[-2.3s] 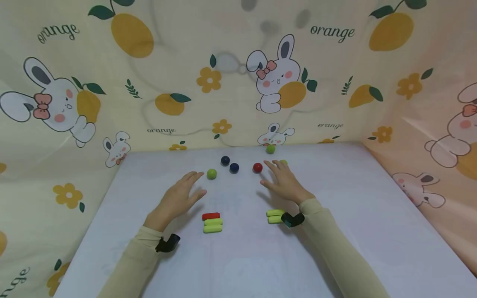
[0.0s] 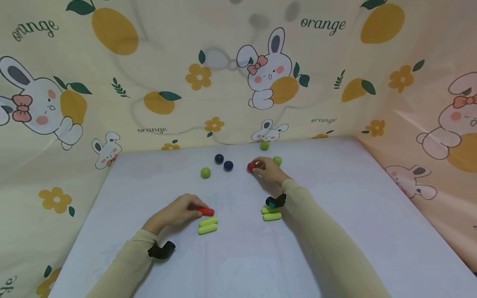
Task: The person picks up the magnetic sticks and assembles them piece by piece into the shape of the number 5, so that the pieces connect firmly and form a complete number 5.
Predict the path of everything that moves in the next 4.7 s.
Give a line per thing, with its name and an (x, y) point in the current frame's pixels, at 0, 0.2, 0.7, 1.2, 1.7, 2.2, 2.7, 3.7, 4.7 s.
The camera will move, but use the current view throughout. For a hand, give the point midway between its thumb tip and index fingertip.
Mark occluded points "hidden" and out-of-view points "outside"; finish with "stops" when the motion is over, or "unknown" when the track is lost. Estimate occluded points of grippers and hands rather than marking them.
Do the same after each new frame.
red magnetic stick: (206, 211) (207, 208) (213, 201) (221, 195) (226, 194) (229, 194) (232, 194) (234, 190) (236, 187)
red magnetic ball: (252, 167) (252, 169) (253, 171) (251, 176) (251, 180) (246, 188) (243, 191) (246, 187) (249, 186)
left hand: (209, 212) (209, 208) (215, 202) (224, 196) (229, 194) (232, 194) (234, 194) (234, 189) (215, 176)
right hand: (257, 166) (257, 168) (258, 170) (258, 176) (254, 180) (250, 189) (247, 192) (249, 188) (252, 186)

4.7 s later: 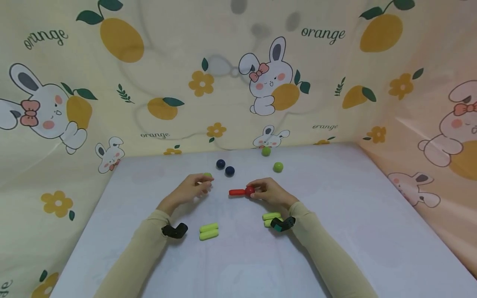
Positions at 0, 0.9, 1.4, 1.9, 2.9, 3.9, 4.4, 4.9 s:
green magnetic ball: (207, 176) (207, 177) (206, 179) (209, 185) (219, 195) (224, 194) (225, 191) (226, 189)
left hand: (216, 181) (213, 172) (213, 177) (214, 183) (226, 193) (229, 191) (229, 187) (219, 190)

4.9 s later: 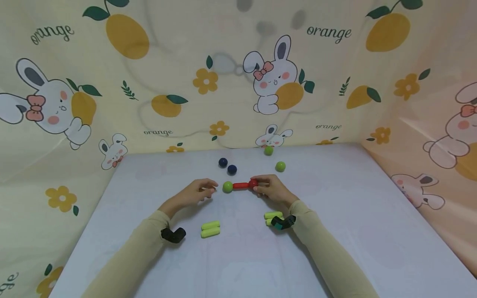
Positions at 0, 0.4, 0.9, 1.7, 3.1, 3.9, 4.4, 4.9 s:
lime-green magnetic stick: (210, 225) (210, 225) (210, 225) (212, 225) (220, 207) (228, 200) stops
left hand: (221, 188) (215, 197) (216, 208) (217, 222) (227, 206) (232, 197) stops

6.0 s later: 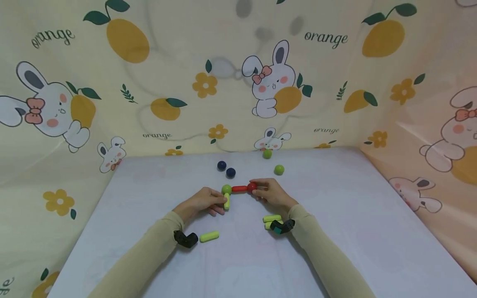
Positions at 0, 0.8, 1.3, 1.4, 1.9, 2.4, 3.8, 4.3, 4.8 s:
green magnetic ball: (279, 170) (279, 170) (279, 170) (279, 170) (279, 170) (279, 170) (264, 173) (245, 192) (234, 208)
right hand: (256, 187) (256, 187) (255, 186) (255, 186) (256, 184) (280, 164) (268, 173) (248, 192) (238, 207)

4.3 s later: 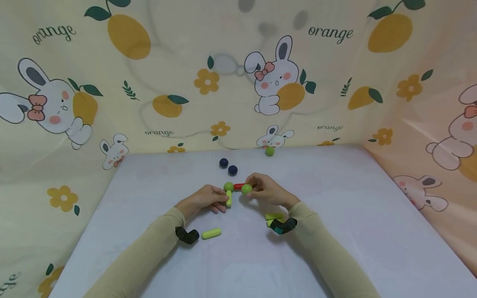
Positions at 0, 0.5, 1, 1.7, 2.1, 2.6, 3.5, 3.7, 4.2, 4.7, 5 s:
green magnetic ball: (247, 190) (236, 205) (233, 210) stops
left hand: (233, 197) (233, 197) (234, 198) (233, 198) (233, 198) (233, 197) (236, 207) stops
right hand: (250, 190) (240, 205) (237, 209) (235, 209) (235, 210) (236, 210) (237, 208) (240, 205) (263, 198) (275, 211) (279, 215)

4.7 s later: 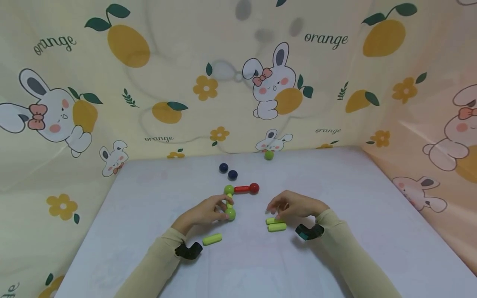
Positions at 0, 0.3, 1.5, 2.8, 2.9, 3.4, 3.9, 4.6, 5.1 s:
lime-green magnetic stick: (274, 220) (275, 220) (258, 202) (243, 213) stops
right hand: (276, 215) (279, 219) (265, 202) (249, 212) (249, 212) (249, 212) (251, 207) (260, 196) (274, 176)

